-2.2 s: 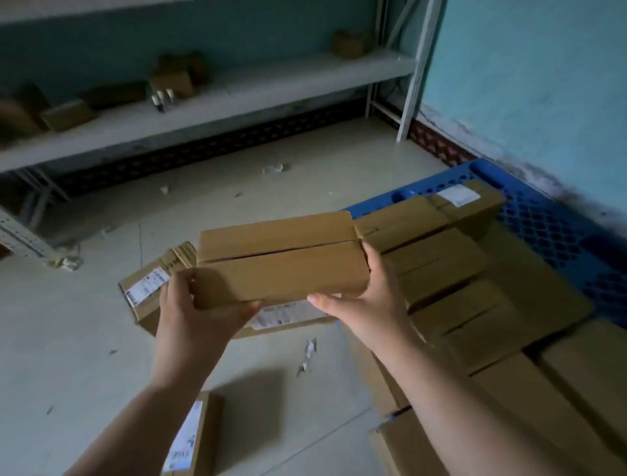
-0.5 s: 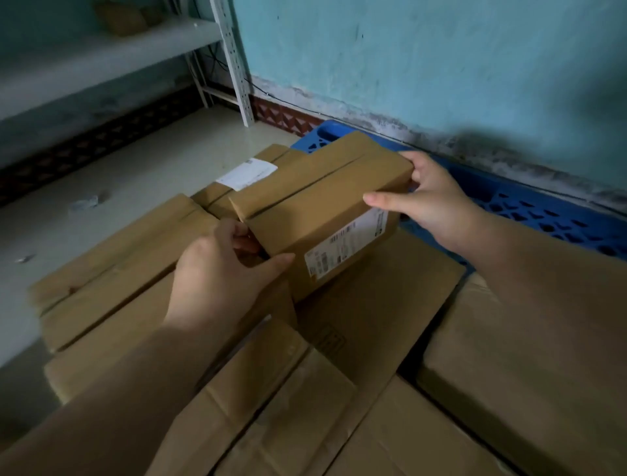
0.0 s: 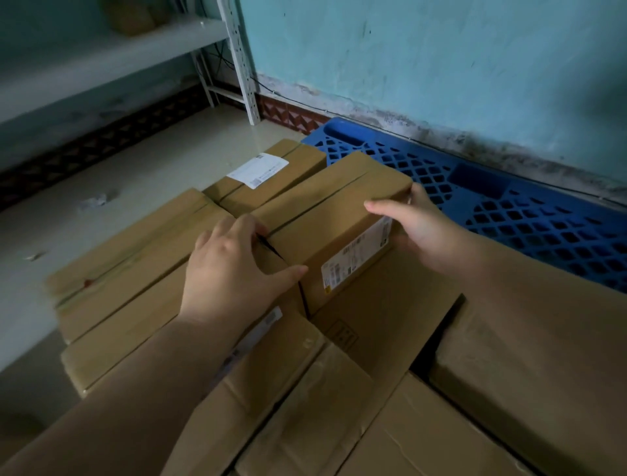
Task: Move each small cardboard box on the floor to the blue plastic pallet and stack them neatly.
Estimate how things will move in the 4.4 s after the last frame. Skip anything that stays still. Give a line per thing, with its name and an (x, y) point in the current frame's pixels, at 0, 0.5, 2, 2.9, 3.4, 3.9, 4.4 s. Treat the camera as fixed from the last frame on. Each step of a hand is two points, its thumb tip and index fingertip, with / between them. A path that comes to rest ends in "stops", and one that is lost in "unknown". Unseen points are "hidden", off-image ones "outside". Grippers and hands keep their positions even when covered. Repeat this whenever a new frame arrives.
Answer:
cardboard box with side label: (331, 221) (318, 199) stops
cardboard box with large white and blue label: hidden hidden outside hidden hidden (537, 149) (425, 259)
left hand: (307, 262)/(270, 223) (181, 273)/(179, 248) outside unknown
right hand: (357, 203)/(382, 185) (302, 187)/(363, 125) outside outside (330, 262)/outside (506, 251)/(491, 135) (427, 309)/(419, 224)

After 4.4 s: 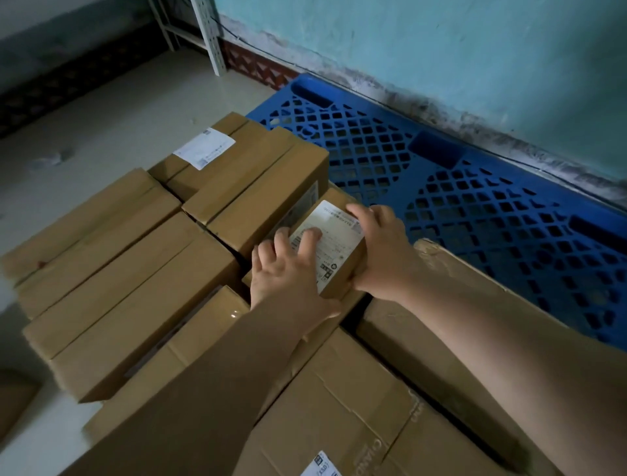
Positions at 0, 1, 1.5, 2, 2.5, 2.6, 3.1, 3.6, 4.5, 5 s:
cardboard box with large white and blue label: (321, 245) (308, 246) stops
small cardboard box with white and yellow label: outside outside outside outside outside outside hidden hidden (421, 300) (404, 290)
left hand: (340, 298)/(317, 224) outside outside outside outside outside unknown
right hand: (349, 276)/(348, 202) outside outside outside outside outside unknown

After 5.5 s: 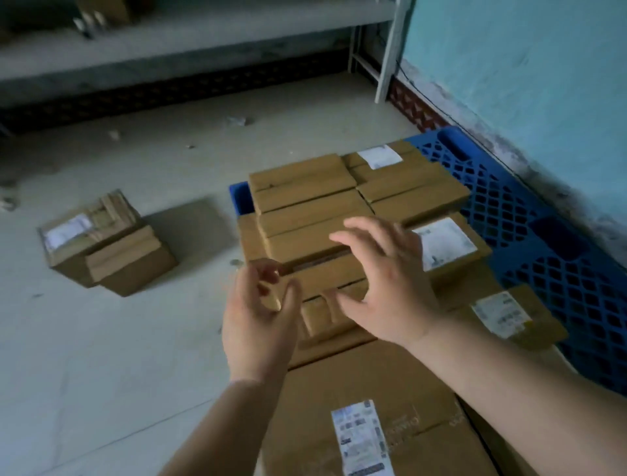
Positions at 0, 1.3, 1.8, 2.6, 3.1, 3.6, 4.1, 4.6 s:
plain small cardboard box: (130, 261) (132, 256) (134, 249) outside hidden outside (611, 416) (537, 398)
left hand: (297, 277)/(286, 269) (99, 273)/(91, 264) (101, 267)/(87, 256) unknown
right hand: (327, 289)/(332, 239) (129, 267)/(151, 240) (132, 250)/(156, 227) unknown

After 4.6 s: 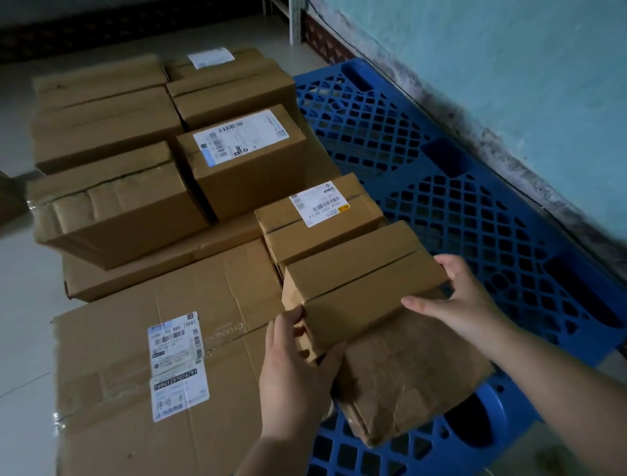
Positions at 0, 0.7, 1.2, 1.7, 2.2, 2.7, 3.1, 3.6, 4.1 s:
plain small cardboard box: (362, 285) (351, 273) stops
left hand: (343, 345)/(306, 306) (239, 310)/(195, 267) outside outside outside outside outside outside outside
right hand: (399, 302)/(425, 257) (342, 264)/(362, 192) outside outside outside outside outside outside outside

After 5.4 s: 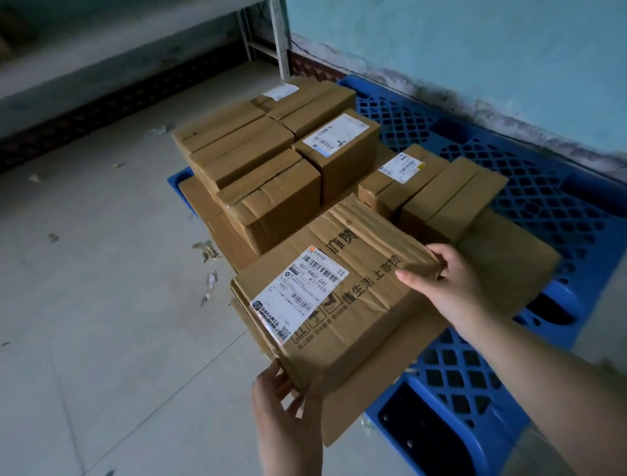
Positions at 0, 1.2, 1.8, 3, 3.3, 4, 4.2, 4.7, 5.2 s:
cardboard box with side label: (313, 108) (313, 108) (313, 108) (313, 108) (313, 108) (314, 107) (320, 108) (322, 97) (322, 97)
cardboard box with large white and blue label: (338, 147) (338, 147) (338, 147) (333, 142) (347, 140) (352, 129) stops
creased cardboard box with Chinese print: (335, 290) (332, 246) (331, 233) (319, 187) stops
cardboard box with crumpled taped top: (271, 199) (271, 199) (271, 199) (268, 189) (283, 180) (288, 182) stops
left hand: (321, 381)/(284, 356) (305, 314)/(265, 304) (425, 192)/(401, 173) (236, 208)/(216, 219) (260, 192)/(246, 204) (216, 162)/(205, 176) (223, 166)/(210, 178) (221, 154)/(203, 166) (156, 110)/(148, 112)
right hand: (397, 272)/(418, 245) (389, 223)/(408, 194) (455, 185)/(512, 179) (332, 129)/(362, 110) (345, 131)/(379, 115) (322, 97)/(350, 82) (332, 100)/(355, 92) (324, 108)/(340, 90) (228, 98)/(252, 77)

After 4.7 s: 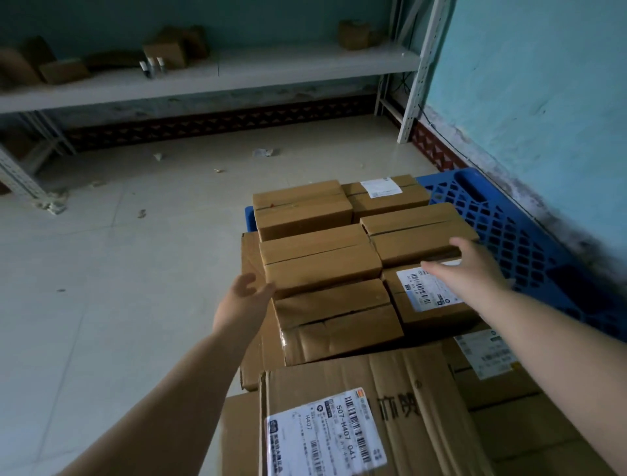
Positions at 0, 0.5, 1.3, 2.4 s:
oblong cardboard box with red spot: (302, 208) (302, 208) (307, 214) (317, 222)
left hand: (275, 276)/(256, 270) (231, 215)/(227, 205) (297, 201)/(293, 181) (314, 210)/(307, 193)
right hand: (416, 259)/(445, 238) (306, 233)/(346, 207) (343, 195)/(357, 185) (375, 186)/(380, 180)

